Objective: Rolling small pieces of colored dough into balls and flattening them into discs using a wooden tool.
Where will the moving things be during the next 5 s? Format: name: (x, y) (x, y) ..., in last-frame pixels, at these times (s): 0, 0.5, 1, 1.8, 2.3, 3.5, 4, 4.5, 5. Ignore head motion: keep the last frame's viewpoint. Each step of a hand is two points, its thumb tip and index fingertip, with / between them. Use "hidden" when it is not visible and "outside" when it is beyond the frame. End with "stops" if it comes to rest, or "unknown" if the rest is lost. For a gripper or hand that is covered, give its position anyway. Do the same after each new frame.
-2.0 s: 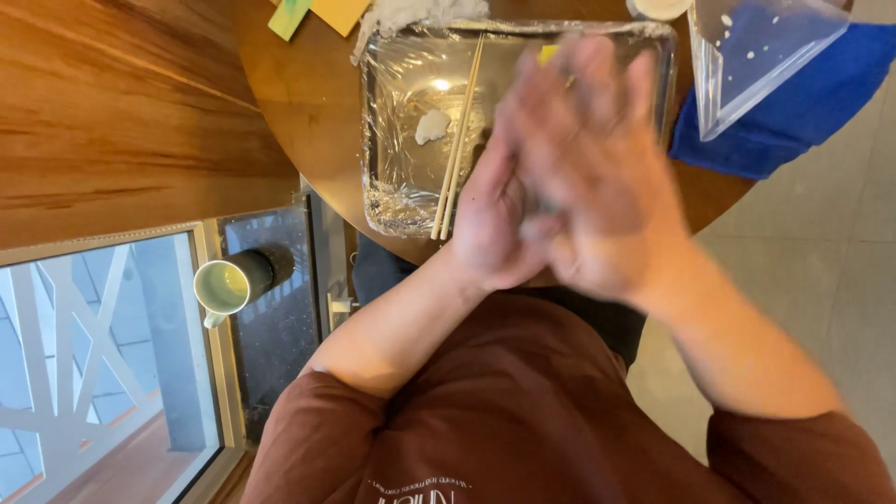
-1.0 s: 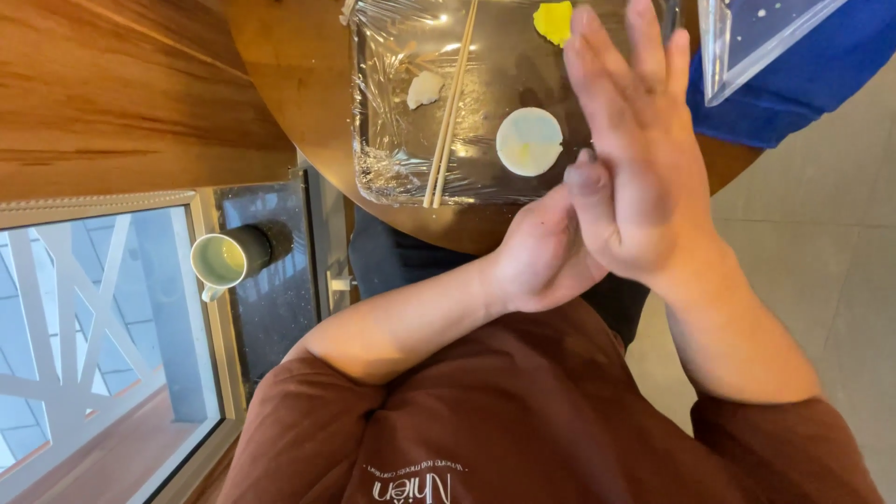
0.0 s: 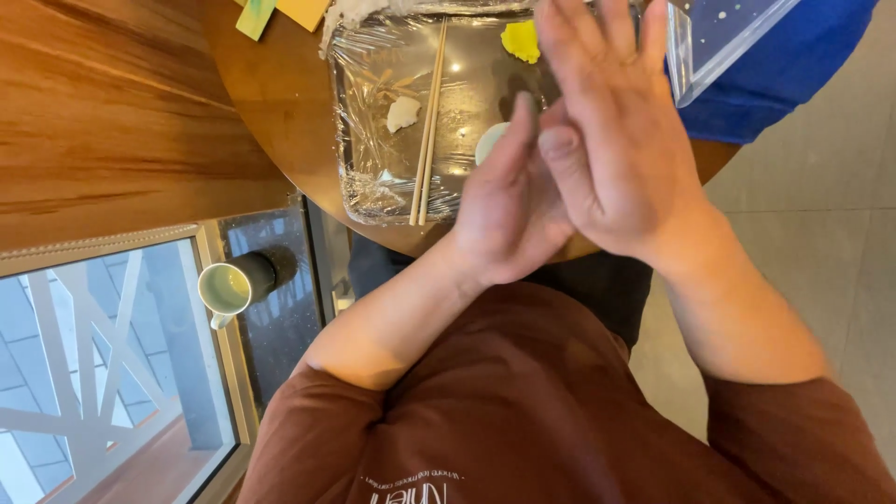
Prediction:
blue-green dough ball: (550, 184) (548, 168) (598, 139) (616, 166) (608, 187) hidden (540, 243) (544, 198) (543, 212)
pale white dough disc: (491, 143) (491, 143) (491, 143) (516, 164) (532, 168) (572, 347) (535, 231) (538, 180) (546, 198)
left hand: (530, 104)/(598, 75) (534, 108)/(592, 77) (516, 130)/(555, 78) (522, 190)/(503, 138) (489, 139)/(537, 134) (555, 349)/(574, 318) (550, 273)/(549, 210) (553, 222)/(542, 163) (542, 236)/(544, 188)
right hand: (521, 147)/(521, 42) (619, 135)/(580, 48) (604, 159)/(607, 106) (618, 199)/(618, 136) (585, 209)/(625, 165) (590, 335)/(631, 302) (563, 245)/(574, 224) (564, 201)/(575, 170) (556, 230)/(579, 184)

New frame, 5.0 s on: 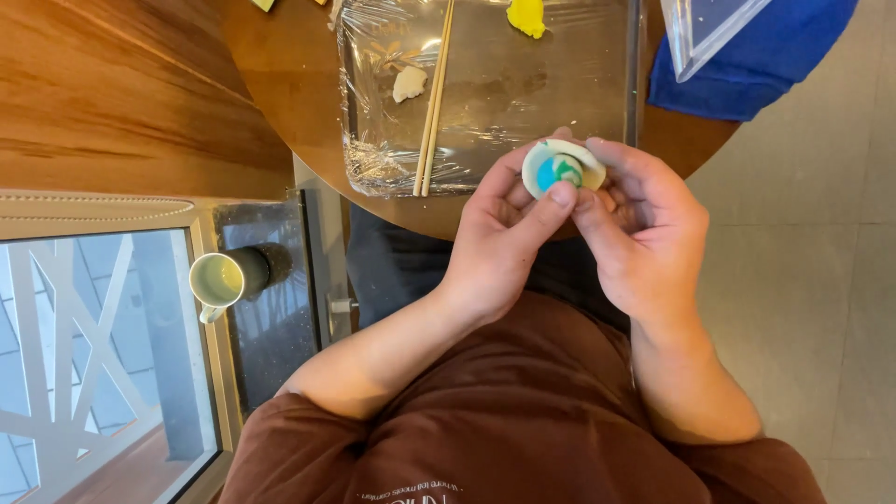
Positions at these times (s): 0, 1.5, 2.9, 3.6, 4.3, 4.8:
blue-green dough ball: (559, 174) (558, 153) hidden (540, 177) (561, 197) (572, 227)
pale white dough disc: (563, 157) (566, 137) hidden (554, 165) (564, 179) (578, 205)
left hand: (559, 194)/(560, 150) (557, 166)/(548, 127) (528, 142)/(567, 120) (525, 131)/(557, 92) (523, 190)/(586, 133) (505, 184)/(570, 129)
right hand: (572, 192)/(595, 146) (583, 161)/(596, 120) (549, 181)/(551, 146) (562, 192)/(574, 140) (577, 198)/(573, 161) (579, 218)/(608, 175)

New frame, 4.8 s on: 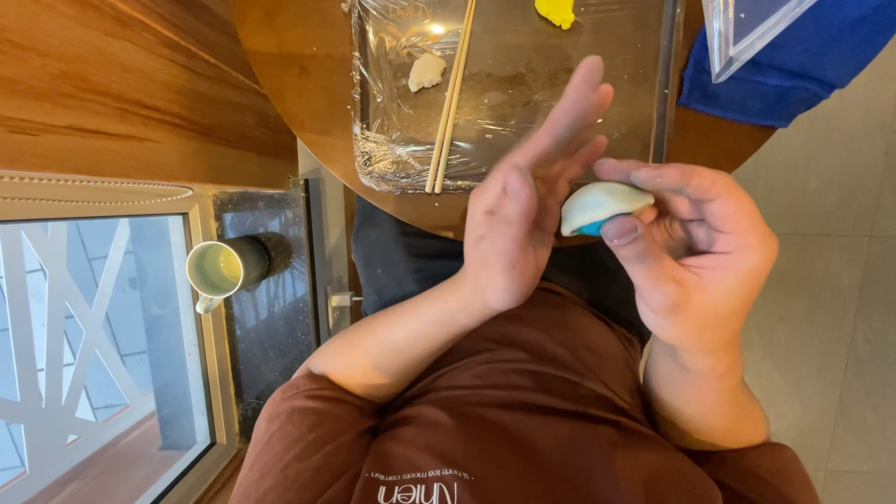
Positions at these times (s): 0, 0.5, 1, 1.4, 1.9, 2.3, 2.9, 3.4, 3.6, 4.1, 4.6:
blue-green dough ball: (595, 227) hidden hidden hidden hidden (608, 193) (600, 190) hidden hidden hidden hidden
pale white dough disc: (603, 203) (583, 206) (573, 220) (576, 214) (565, 258) (620, 173) (604, 170) (625, 201) (640, 223) (617, 268) (633, 250)
left hand: (531, 178)/(602, 120) (588, 171)/(617, 77) (595, 218)/(650, 91) (598, 237)/(664, 148) (606, 306)/(599, 211) (593, 136)/(644, 85) (582, 129)/(644, 116) (587, 157)/(671, 86) (618, 197)/(696, 118) (552, 322)/(603, 126) (576, 271)/(663, 112)
right hand: (605, 217)/(638, 172) (592, 225)/(610, 183) (602, 251)/(624, 234) (607, 256)/(608, 229) (618, 265)/(607, 219) (605, 203)/(667, 142) (615, 189)/(627, 161) (648, 229)/(678, 202) (650, 267)/(696, 231) (591, 295)/(726, 303) (648, 291)/(682, 282)

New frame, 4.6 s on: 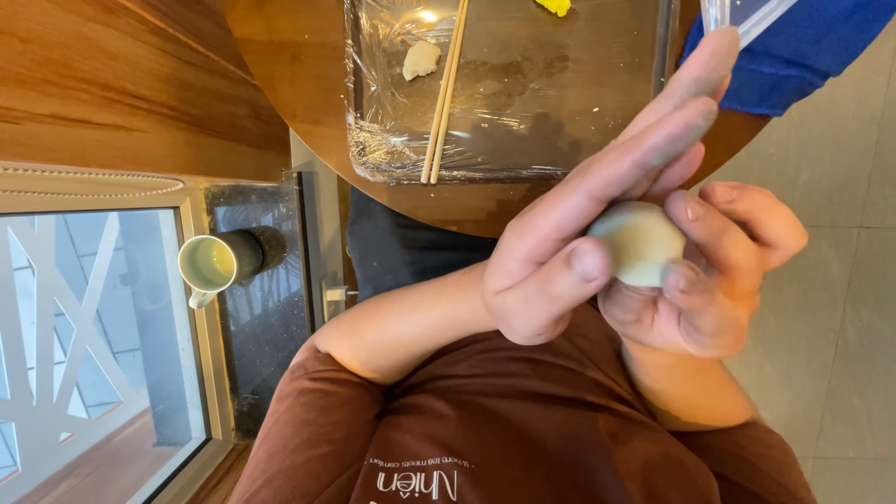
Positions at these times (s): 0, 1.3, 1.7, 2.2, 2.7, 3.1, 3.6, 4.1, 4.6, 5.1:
blue-green dough ball: hidden (646, 212) (609, 199) hidden hidden hidden hidden hidden hidden hidden
pale white dough disc: (637, 242) (643, 182) (617, 173) (618, 171) (618, 188) (624, 194) (640, 179) (630, 163) (631, 176) (606, 158)
left hand: (581, 263)/(669, 102) (596, 136)/(688, 87) (591, 117)/(665, 71) (587, 137)/(674, 55) (613, 172)/(698, 113) (608, 171)/(695, 112) (611, 149)/(697, 75) (600, 135)/(676, 92) (596, 151)/(704, 83) (591, 101)/(667, 87)
right hand: (650, 283)/(686, 274) (631, 202)/(679, 166) (614, 194)/(647, 160) (623, 193)/(642, 170) (629, 215)/(625, 194) (646, 251)/(625, 200) (629, 209)/(652, 172) (623, 210)/(632, 175) (642, 199)/(679, 173) (609, 188)/(621, 154)

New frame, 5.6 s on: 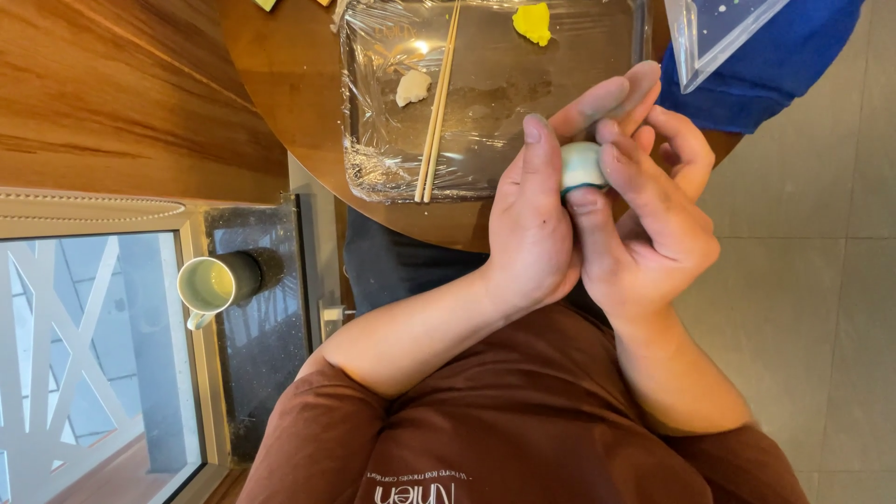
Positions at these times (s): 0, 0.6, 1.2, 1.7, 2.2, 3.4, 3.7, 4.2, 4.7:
blue-green dough ball: (582, 190) (594, 176) (589, 180) (585, 183) (592, 193) (565, 182) (571, 177) (564, 174) (557, 176)
pale white dough disc: (582, 165) (604, 150) (599, 170) (590, 159) (584, 183) (566, 170) (563, 172) (559, 166) (546, 171)
left hand: (531, 120)/(619, 83) (572, 121)/(628, 78) (604, 142)/(657, 108) (557, 120)/(611, 69) (562, 115)/(644, 115) (542, 98)/(593, 132) (549, 98)/(604, 123) (543, 93)/(587, 126) (535, 99)/(584, 125)
right hand: (584, 188)/(608, 149) (610, 167)/(633, 126) (616, 180)/(616, 170) (622, 210)/(630, 159) (565, 212)/(611, 142) (555, 189)/(576, 128) (569, 180)/(574, 136) (549, 183)/(565, 138) (539, 182)/(549, 154)

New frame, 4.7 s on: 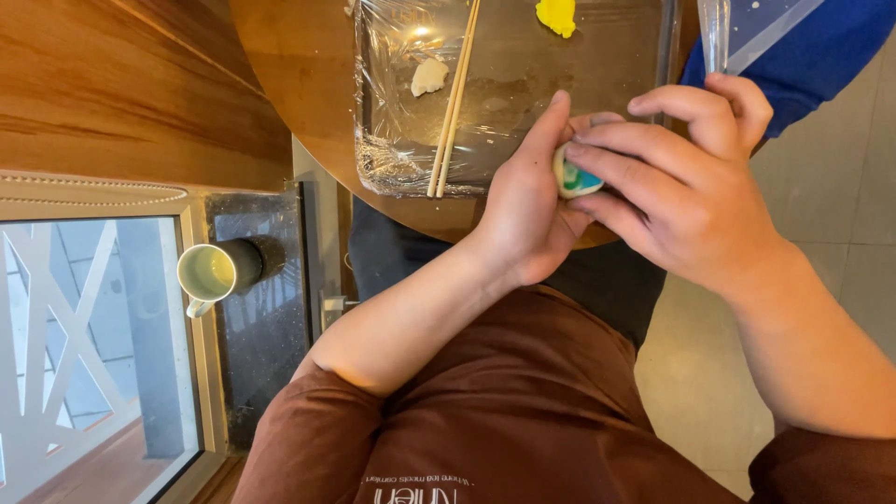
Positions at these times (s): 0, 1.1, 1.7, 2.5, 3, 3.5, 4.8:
blue-green dough ball: (581, 176) (589, 189) (578, 184) (562, 177) (586, 176) hidden hidden
pale white dough disc: (570, 171) (593, 178) (596, 178) (564, 167) (589, 156) (582, 156) (592, 146)
left hand: (562, 94)/(613, 124) (581, 123)/(610, 175) (582, 136)/(611, 185) (531, 127)/(574, 157) (562, 125)/(622, 79) (566, 130)/(609, 127) (556, 133)/(610, 62)
right hand: (562, 182)/(576, 153) (574, 202)/(617, 135) (591, 193)/(642, 117) (601, 209)/(652, 164) (590, 179)/(617, 144) (585, 177)/(589, 152) (589, 175)/(649, 117)

